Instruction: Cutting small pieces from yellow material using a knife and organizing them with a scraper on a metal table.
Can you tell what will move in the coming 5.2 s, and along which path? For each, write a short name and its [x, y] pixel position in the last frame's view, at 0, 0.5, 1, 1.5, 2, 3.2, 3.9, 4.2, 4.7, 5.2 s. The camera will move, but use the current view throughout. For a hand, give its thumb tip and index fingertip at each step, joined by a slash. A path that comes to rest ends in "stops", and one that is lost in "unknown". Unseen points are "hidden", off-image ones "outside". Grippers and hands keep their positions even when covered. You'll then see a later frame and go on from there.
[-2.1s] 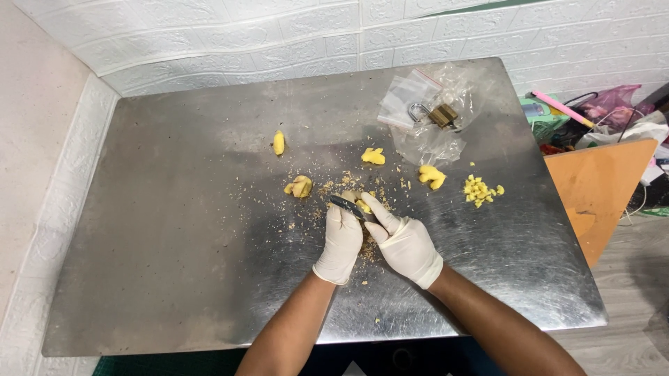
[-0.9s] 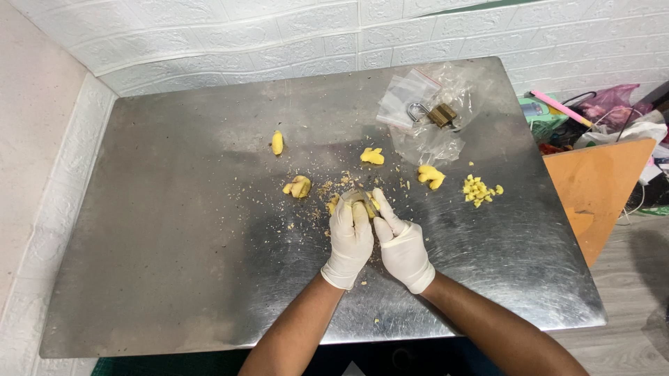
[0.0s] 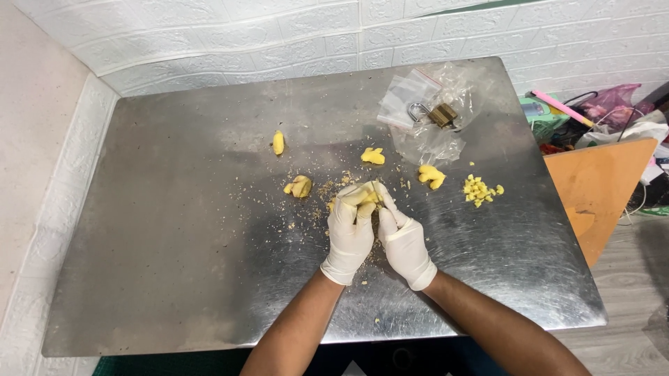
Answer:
knife with yellow handle: [380, 202] [380, 195] [388, 192] [377, 210] [380, 208] [386, 204] [387, 198] [398, 190] [482, 180] [487, 186]
peeled yellow ginger piece: [370, 196] [371, 195] [373, 193] [369, 212] [369, 208] [372, 203] stops
left hand: [370, 198]/[367, 193] [378, 202]/[370, 192] [376, 199]/[361, 178] [363, 198]/[377, 227] [365, 201]/[375, 213] [363, 201]/[373, 207] [365, 201]/[376, 202] [364, 201]/[379, 203] [361, 199]/[378, 211] [366, 200]/[378, 217]
right hand: [380, 210]/[380, 187] [382, 204]/[374, 192] [387, 205]/[376, 203] [386, 214]/[382, 192] [383, 214]/[379, 191] [386, 208]/[376, 187] [385, 201]/[381, 179] [402, 201]/[394, 181] [495, 195]/[480, 174] [499, 206]/[491, 173]

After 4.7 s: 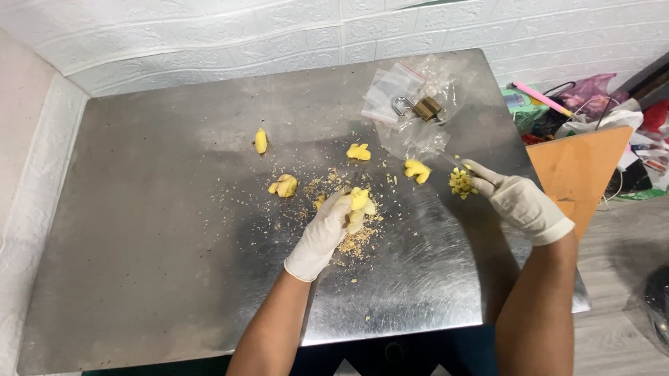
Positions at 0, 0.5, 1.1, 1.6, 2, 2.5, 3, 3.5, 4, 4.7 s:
knife with yellow handle: [468, 172] [473, 179] [466, 178] [466, 177] [467, 176] [466, 179] [479, 169] [476, 168] [476, 166] [467, 153]
left hand: [348, 196]/[365, 208] [353, 197]/[366, 214] [357, 200]/[357, 221] [357, 201]/[359, 218] [358, 201]/[362, 216] [359, 201]/[361, 213] [362, 200]/[367, 201] [363, 201]/[363, 208] stops
right hand: [481, 187]/[466, 166] [485, 198]/[477, 165] [477, 194]/[467, 168] [473, 192]/[463, 167] [474, 191]/[464, 168] [470, 191]/[466, 165] [471, 184]/[468, 169] [469, 181]/[489, 197] [460, 191]/[466, 184] [459, 170]/[476, 127]

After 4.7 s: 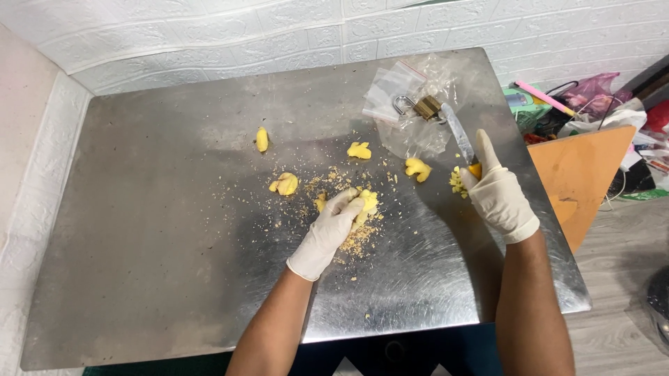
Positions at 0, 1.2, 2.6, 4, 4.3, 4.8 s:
knife with yellow handle: [467, 151] [377, 205] [375, 197] [519, 141] [559, 147] [520, 144]
peeled yellow ginger piece: [367, 202] [367, 190] [363, 200] [345, 179] stops
left hand: [359, 198]/[363, 205] [370, 205]/[367, 184] [370, 199]/[366, 191] [349, 185]/[344, 169] [349, 185]/[348, 170] [345, 183]/[340, 168]
right hand: [459, 169]/[477, 126] [388, 221]/[383, 177] [381, 209]/[371, 184] [529, 135]/[501, 131] [577, 143]/[549, 134] [529, 140]/[496, 157]

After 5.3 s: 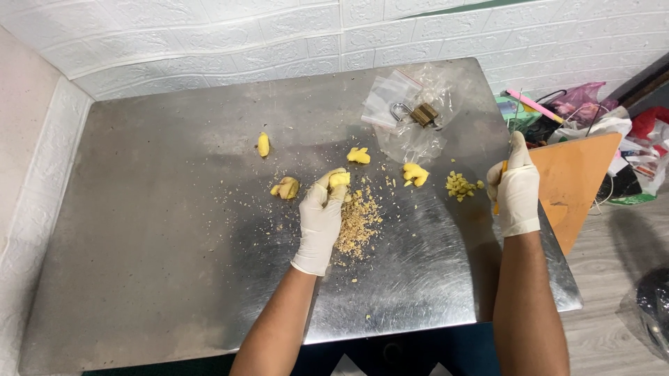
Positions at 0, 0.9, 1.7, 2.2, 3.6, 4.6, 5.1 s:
knife with yellow handle: [510, 149] [506, 150] [502, 146] [496, 145] [484, 147] stops
peeled yellow ginger piece: [339, 180] [334, 179] [333, 178] [332, 178] [343, 192] [324, 186] [327, 190]
left hand: [341, 185]/[337, 170] [336, 183]/[335, 171] [331, 180]/[334, 169] [330, 181]/[336, 170] [333, 184]/[351, 171] [318, 176]/[336, 178] [323, 180]/[337, 184]
right hand: [514, 155]/[512, 147] [516, 145]/[511, 133] [509, 149]/[510, 134] [504, 150]/[509, 134] [491, 152]/[496, 132] stops

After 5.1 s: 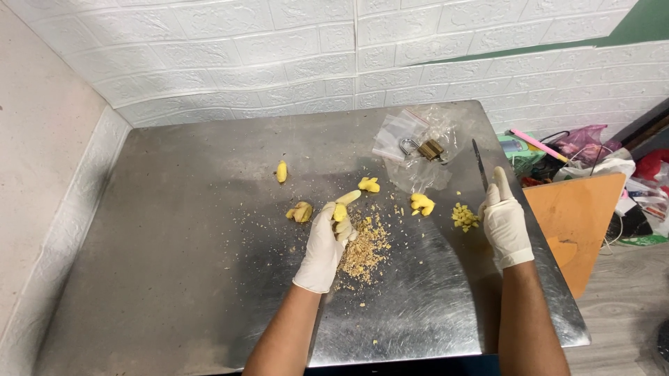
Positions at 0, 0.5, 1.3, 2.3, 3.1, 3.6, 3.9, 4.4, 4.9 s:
knife with yellow handle: [484, 179] [483, 178] [475, 181] [418, 197] [381, 212] [398, 213] [436, 192] [500, 189] [489, 196]
peeled yellow ginger piece: [340, 213] [339, 213] [338, 214] [353, 208] [361, 212] [361, 214] [357, 216] stops
left hand: [336, 203]/[349, 208] [336, 202]/[344, 212] [336, 205]/[354, 197] [341, 201]/[359, 191] [361, 207]/[361, 193] [360, 203]/[366, 193] [351, 211]/[362, 194] stops
right hand: [490, 187]/[495, 170] [489, 186]/[492, 169] [482, 188]/[485, 169] [421, 207]/[422, 170] [387, 224]/[388, 187] [412, 205]/[380, 193] [450, 182]/[405, 179] [476, 191]/[474, 191] [467, 209]/[472, 209]

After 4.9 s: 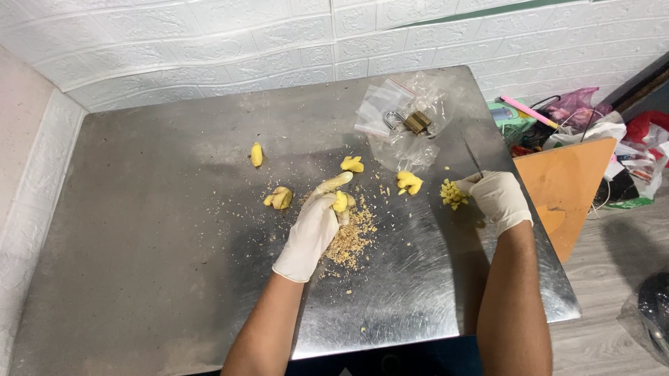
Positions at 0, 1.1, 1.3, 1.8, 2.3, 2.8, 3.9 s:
knife with yellow handle: [480, 170] [352, 215] [346, 222] [345, 223] [344, 216] [380, 186] [388, 281]
peeled yellow ginger piece: [340, 202] [335, 200] [341, 208] [341, 213] [339, 208] [325, 201] [217, 189]
left hand: [334, 194]/[346, 178] [318, 182]/[347, 189] [331, 189]/[350, 201] [337, 188]/[343, 205] [325, 186]/[340, 207] [306, 184]/[333, 190] [190, 191]/[222, 172]
right hand: [457, 186]/[462, 184] [365, 228]/[360, 184] [356, 234]/[348, 190] [355, 230]/[343, 206] [354, 224]/[345, 202] [386, 195]/[377, 166] [365, 301]/[359, 241]

